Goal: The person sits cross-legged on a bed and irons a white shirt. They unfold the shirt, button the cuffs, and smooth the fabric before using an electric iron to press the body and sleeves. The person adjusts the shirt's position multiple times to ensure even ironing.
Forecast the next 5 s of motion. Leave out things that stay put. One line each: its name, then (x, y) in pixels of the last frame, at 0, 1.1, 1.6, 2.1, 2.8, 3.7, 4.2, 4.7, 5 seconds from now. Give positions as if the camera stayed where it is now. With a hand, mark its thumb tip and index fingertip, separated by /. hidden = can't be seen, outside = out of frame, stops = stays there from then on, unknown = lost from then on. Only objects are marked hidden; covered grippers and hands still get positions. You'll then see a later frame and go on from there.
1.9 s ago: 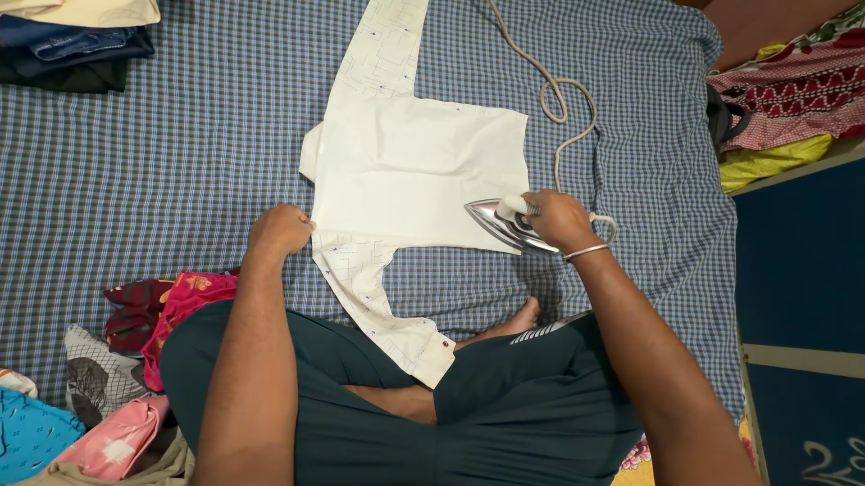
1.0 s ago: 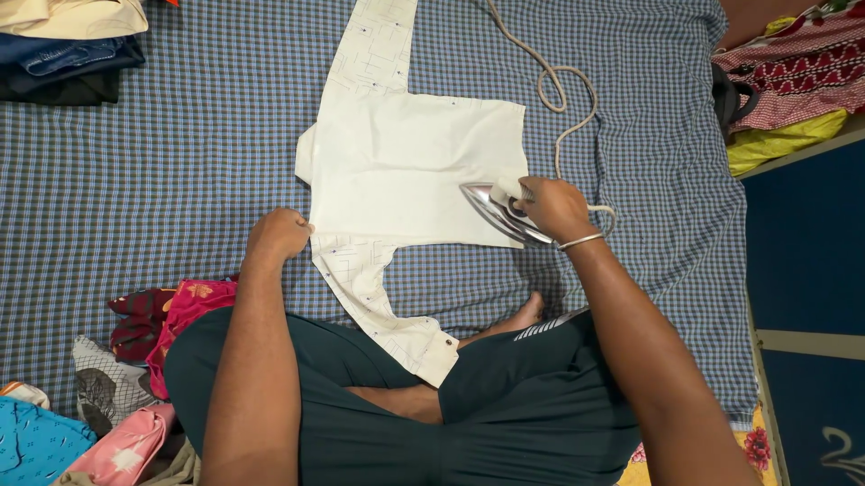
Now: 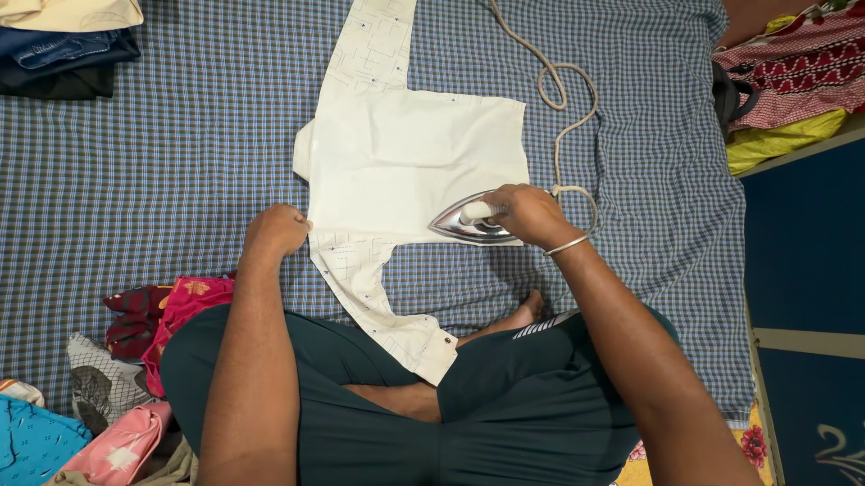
electric iron with white handle: (476, 220) (450, 192) (416, 191) (379, 191) (357, 199) (338, 222) (349, 223) (388, 222) (411, 223)
white long-sleeved shirt: (401, 169) (397, 166) (391, 156) (389, 148) (384, 151) (391, 173) stops
left hand: (309, 225)/(301, 230) (308, 226)/(301, 233) (309, 226)/(302, 232) (307, 227)/(301, 234) (305, 222)/(297, 228) (290, 203)/(276, 186) (279, 194)/(263, 181) stops
right hand: (494, 219)/(486, 200) (461, 187)/(462, 165) (427, 187)/(425, 163) (390, 185)/(386, 163) (368, 193)/(360, 171) (346, 219)/(338, 195) (365, 221)/(354, 196) (402, 221)/(394, 197) (426, 221)/(417, 199)

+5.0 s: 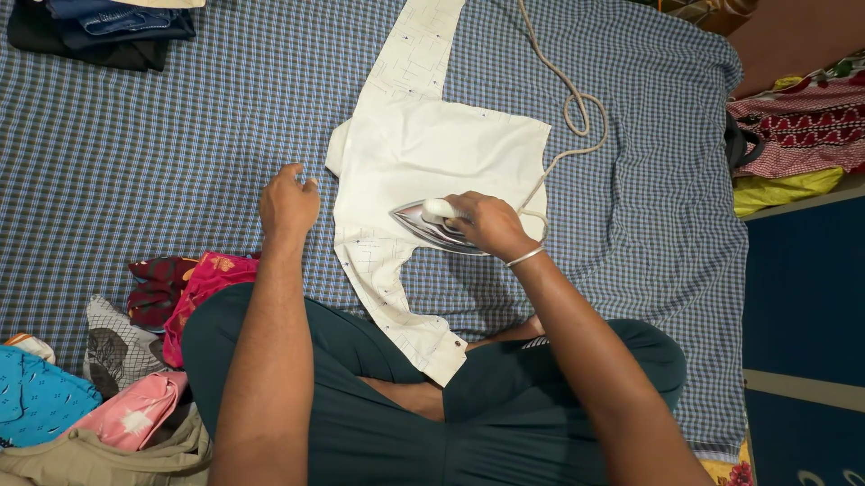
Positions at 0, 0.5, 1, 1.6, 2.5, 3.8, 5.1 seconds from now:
electric iron with white handle: (439, 224) (475, 232) (527, 233) (567, 227) (503, 183) (512, 182) (394, 138)
left hand: (311, 183)/(295, 169) (313, 185)/(295, 171) (316, 187)/(298, 171) (327, 191)/(307, 174) (333, 192)/(311, 174) (336, 192)/(313, 173) (348, 207)/(332, 201)
right hand: (454, 224)/(448, 202) (489, 233)/(488, 211) (536, 230)/(540, 209) (576, 217)/(591, 207) (511, 173)/(523, 157) (523, 180)/(525, 159) (410, 132)/(405, 107)

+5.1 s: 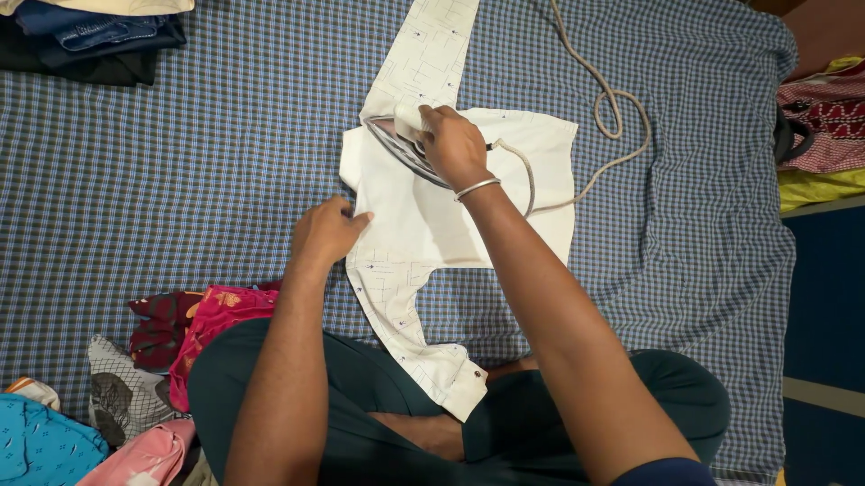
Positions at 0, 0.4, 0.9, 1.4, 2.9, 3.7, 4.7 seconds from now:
electric iron with white handle: (409, 143) (438, 150) (469, 161) (489, 171) (558, 175) (575, 202) (608, 253)
left hand: (361, 217)/(344, 209) (350, 229)/(345, 235) (349, 229)/(344, 233) (350, 229)/(344, 238) (353, 231)/(341, 244) (353, 232)/(341, 242) (348, 234)/(336, 247)
right hand: (428, 136)/(422, 109) (452, 140)/(455, 115) (482, 149)/(490, 127) (502, 158)/(514, 139) (577, 163)/(593, 149) (592, 192)/(609, 182) (614, 250)/(630, 240)

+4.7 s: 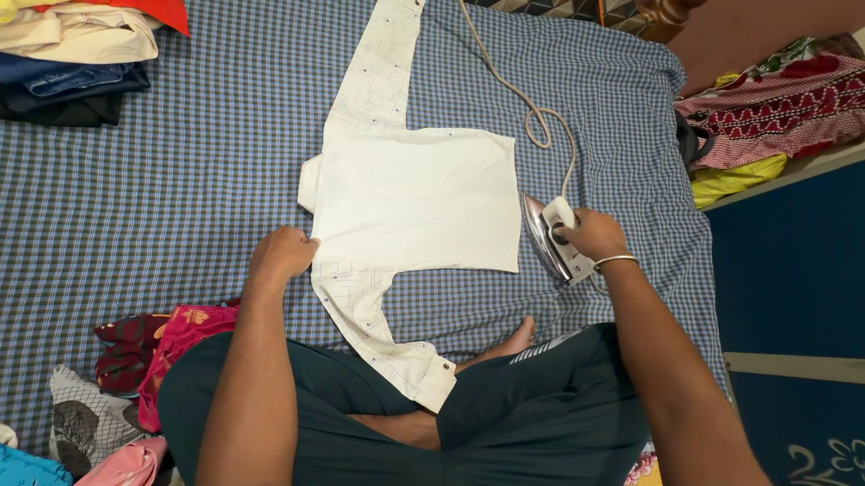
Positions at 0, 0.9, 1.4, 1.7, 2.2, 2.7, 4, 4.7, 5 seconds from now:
electric iron with white handle: (556, 238) (592, 168) (585, 182) (588, 201) (597, 198) (591, 203) (614, 203) stops
white long-sleeved shirt: (401, 201) (407, 198) (406, 194) (409, 195) (420, 195) (419, 194) (418, 195) (416, 245) (411, 288)
left hand: (316, 245)/(306, 259) (320, 241)/(306, 251) (319, 240)/(306, 250) (322, 240)/(309, 245) (341, 253)/(323, 252) (338, 257)/(322, 257) (340, 254)/(327, 253) (327, 289)/(321, 291) (315, 299)/(303, 301)
right hand: (559, 233)/(572, 224) (596, 176)/(613, 174) (583, 198)/(594, 196) (595, 210)/(605, 218) (611, 206)/(671, 205) (601, 221)/(608, 218) (568, 218)/(602, 195) (494, 313)/(494, 310) (473, 397)/(480, 381)

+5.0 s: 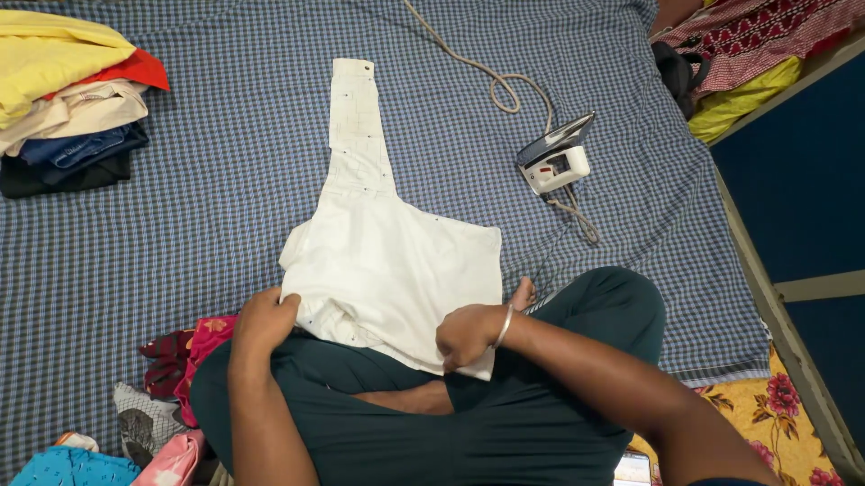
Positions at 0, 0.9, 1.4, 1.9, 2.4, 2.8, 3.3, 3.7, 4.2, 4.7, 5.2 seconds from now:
electric iron with white handle: (556, 157) (535, 142) (519, 125) (332, 163) (324, 173) (320, 151) (331, 122) (337, 96) (347, 79) (346, 96) (348, 120)
white long-sleeved shirt: (381, 273) (378, 254) (372, 261) (377, 251) (370, 246) (370, 243) (370, 237) (371, 234) (371, 232) (371, 236) (366, 240)
left hand: (297, 297)/(291, 302) (335, 243)/(315, 219) (349, 266)/(334, 236) (352, 264)/(331, 245) (357, 259)/(333, 248) (357, 259)/(334, 248) (356, 255)/(334, 244) (359, 253)/(336, 242) (360, 253)/(335, 242) (360, 253)/(336, 246) (357, 253)/(339, 262)
right hand: (451, 362)/(461, 347) (546, 166)/(568, 154) (525, 124)/(535, 121) (344, 177)/(352, 158) (325, 180)/(334, 159) (317, 156)/(330, 138) (323, 122)/(336, 104) (329, 95)/(345, 78) (335, 71)/(349, 50) (337, 94)/(351, 76) (336, 121)/(352, 102)

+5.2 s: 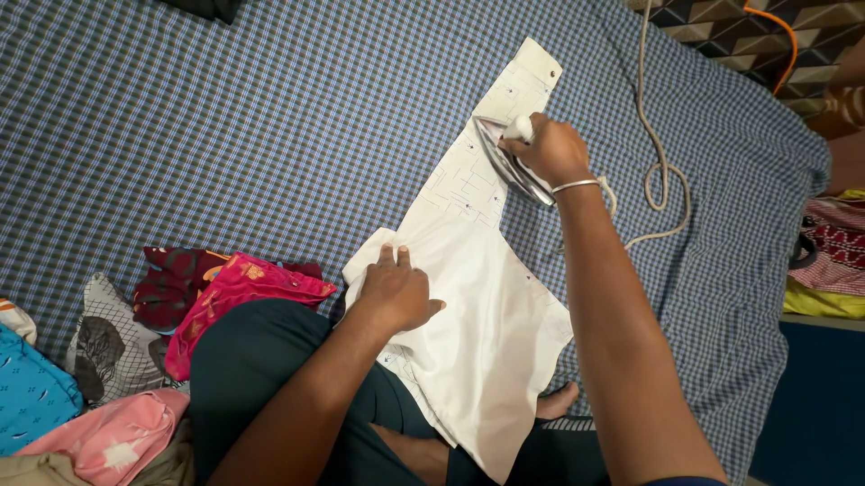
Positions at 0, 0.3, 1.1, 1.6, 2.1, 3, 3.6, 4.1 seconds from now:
electric iron with white handle: (515, 157) (508, 174) (487, 220) (444, 220) (450, 194) (482, 158) (499, 126) (524, 95)
left hand: (440, 307)/(410, 296) (439, 308)/(412, 301) (438, 312)/(410, 299) (439, 311)/(413, 296) (442, 311)/(415, 294) (446, 306)/(417, 291) (447, 303)/(417, 285) (450, 302)/(419, 275)
right hand: (501, 147)/(527, 137) (495, 167)/(518, 154) (473, 223)/(497, 205) (434, 220)/(454, 202) (437, 189)/(463, 172) (469, 150)/(499, 136) (490, 118)/(520, 105) (517, 83)/(548, 75)

